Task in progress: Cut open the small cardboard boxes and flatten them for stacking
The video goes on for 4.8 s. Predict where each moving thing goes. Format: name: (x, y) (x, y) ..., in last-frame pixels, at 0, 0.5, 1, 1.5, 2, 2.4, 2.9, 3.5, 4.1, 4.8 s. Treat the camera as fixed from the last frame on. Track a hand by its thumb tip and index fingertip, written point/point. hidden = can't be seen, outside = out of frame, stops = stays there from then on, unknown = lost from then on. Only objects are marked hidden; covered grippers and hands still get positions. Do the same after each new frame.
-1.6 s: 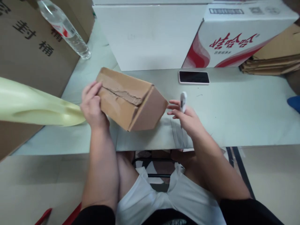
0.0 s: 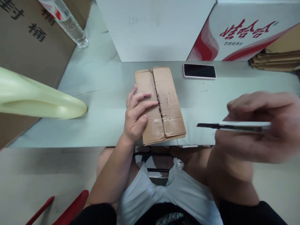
white utility knife: (237, 127) (220, 141) (228, 143) (227, 143) (229, 138) (228, 134) (229, 134) (230, 134) (229, 137) (231, 130)
left hand: (148, 115)/(157, 104) (152, 118)/(156, 98) (153, 117)/(158, 100) (152, 117)/(156, 100) (152, 117)/(157, 101) (153, 117)/(157, 101) (162, 119)/(163, 116) (163, 116)/(162, 120) stops
right hand: (276, 116)/(232, 108) (175, 118)/(172, 115) (178, 121)/(176, 125) (175, 123)/(175, 128) (176, 124)/(176, 130) (178, 123)/(178, 131) (180, 123)/(178, 130) (179, 122)/(179, 129) (175, 124)/(176, 130) (179, 125)/(180, 131)

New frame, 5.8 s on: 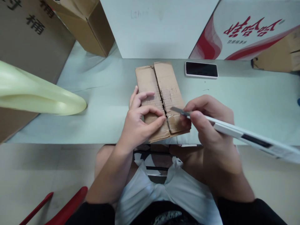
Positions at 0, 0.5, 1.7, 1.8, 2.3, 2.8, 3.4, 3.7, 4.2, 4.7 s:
small cardboard box with torn seam: (161, 101) (160, 101) (161, 98) (159, 99) (158, 99) (159, 97) (158, 97) (156, 96) (155, 96) (151, 96)
white utility knife: (239, 134) (201, 145) (224, 146) (219, 144) (215, 143) (219, 143) (215, 140) (206, 141) (200, 138) (192, 135)
left hand: (161, 116)/(161, 116) (159, 117)/(159, 110) (151, 126)/(155, 123) (148, 129)/(151, 124) (156, 128)/(157, 130) (160, 135)/(161, 126) (167, 139)/(161, 133) (168, 132)/(163, 132) (167, 132)/(164, 132) (165, 132)/(161, 131)
right hand: (186, 115)/(184, 119) (166, 130)/(170, 118) (188, 125)/(196, 107) (187, 125)/(194, 108) (185, 124)/(190, 109) (185, 123)/(193, 109) (177, 122)/(192, 107) (170, 127)/(181, 111) (167, 126)/(178, 111) (164, 135)/(175, 116)

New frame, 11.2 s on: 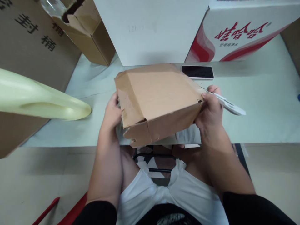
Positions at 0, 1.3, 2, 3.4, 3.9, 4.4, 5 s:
small cardboard box with torn seam: (159, 103) (169, 136) (161, 130) outside (295, 65) (275, 52) (275, 52)
white utility knife: (226, 103) (246, 128) (214, 110) hidden hidden (229, 62) (69, 34)
right hand: (201, 94)/(209, 94) (216, 119)/(233, 113) (185, 105)/(188, 103) outside unknown

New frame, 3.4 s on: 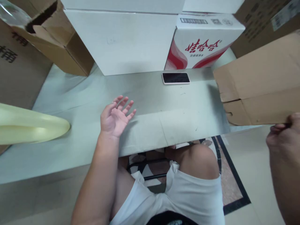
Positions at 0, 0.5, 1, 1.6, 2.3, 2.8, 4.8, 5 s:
small cardboard box with torn seam: (262, 84) (242, 71) (229, 62) stops
white utility knife: hidden hidden (199, 71) (39, 48) (128, 104) (199, 172) (198, 135) (191, 128)
small cardboard box with clear tape: (59, 43) (59, 43) (59, 43) (60, 44) (77, 87) (122, 116) (152, 106) (150, 117)
left hand: (117, 101)/(120, 99) (122, 100)/(125, 100) (107, 101)/(111, 101) (86, 97)/(95, 102) (25, 111)/(31, 110) (83, 94)/(81, 98) (130, 111)/(132, 122) (130, 109)/(130, 111)

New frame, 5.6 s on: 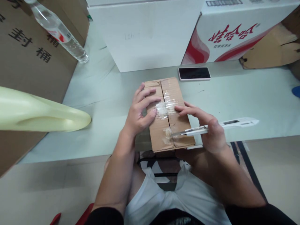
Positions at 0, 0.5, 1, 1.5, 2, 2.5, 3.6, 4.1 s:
white utility knife: (217, 128) (231, 131) (242, 153) (240, 149) (234, 154) (233, 154) (223, 154) (222, 154)
left hand: (156, 110)/(161, 101) (156, 109)/(161, 100) (163, 110)/(164, 98) (177, 131)/(169, 107) (184, 138)/(177, 119) (182, 129)/(182, 125) (133, 96)/(134, 99) (134, 93)/(134, 96)
right hand: (209, 121)/(179, 119) (242, 122)/(194, 117) (189, 129)/(196, 133) (192, 124)/(188, 128) (192, 136)/(196, 129) (191, 138)/(191, 131) (181, 135)/(185, 127) (181, 132)/(184, 127)

